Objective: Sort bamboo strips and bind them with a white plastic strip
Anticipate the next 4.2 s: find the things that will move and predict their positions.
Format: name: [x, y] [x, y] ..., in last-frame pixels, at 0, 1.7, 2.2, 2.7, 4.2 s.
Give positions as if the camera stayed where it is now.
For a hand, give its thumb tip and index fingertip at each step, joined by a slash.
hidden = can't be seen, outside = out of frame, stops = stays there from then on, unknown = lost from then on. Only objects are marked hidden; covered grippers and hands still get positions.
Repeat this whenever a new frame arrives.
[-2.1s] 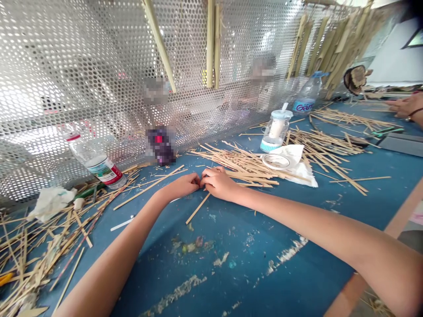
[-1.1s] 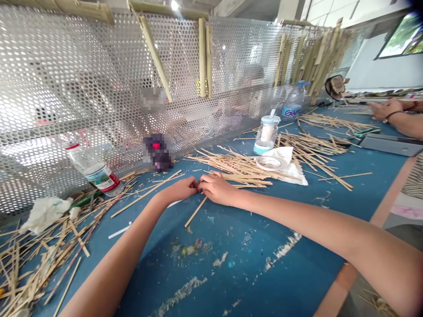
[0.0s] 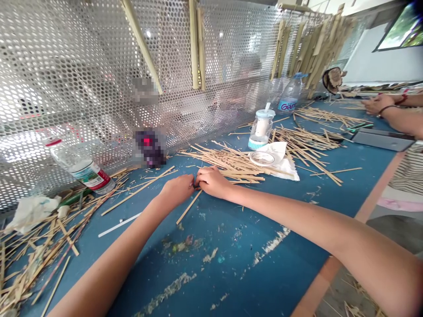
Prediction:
right hand: [201, 181]/[197, 188] [197, 184]/[193, 191] [198, 181]/[190, 184] [220, 186]/[212, 186] [237, 153]/[233, 149]

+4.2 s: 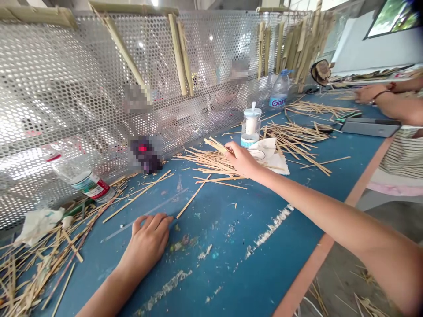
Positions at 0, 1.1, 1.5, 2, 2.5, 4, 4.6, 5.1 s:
small bundle of bamboo strips: [221, 149] [160, 172] [185, 190] [197, 179] [195, 179] [192, 173] [189, 208] [186, 208]
wide flat bamboo strip: hidden hidden hidden [184, 185] [186, 187] [141, 209] [126, 254] [130, 270]
thin bamboo strip: [194, 196] [194, 196] [194, 196] [194, 196] [194, 196] [194, 196] [194, 196] [193, 208]
left hand: [165, 228]/[173, 222] [150, 155]/[167, 157] [179, 168]/[193, 166] [196, 183]/[198, 189] [183, 176]/[187, 185] [117, 175]/[118, 183] [128, 208]/[124, 209] unknown
right hand: [226, 153]/[223, 150] [213, 170]/[212, 153] [193, 203]/[187, 214] [197, 191]/[199, 197] [195, 190]/[200, 196] [200, 189]/[198, 193] [203, 199]/[196, 203] [201, 201]/[193, 202]

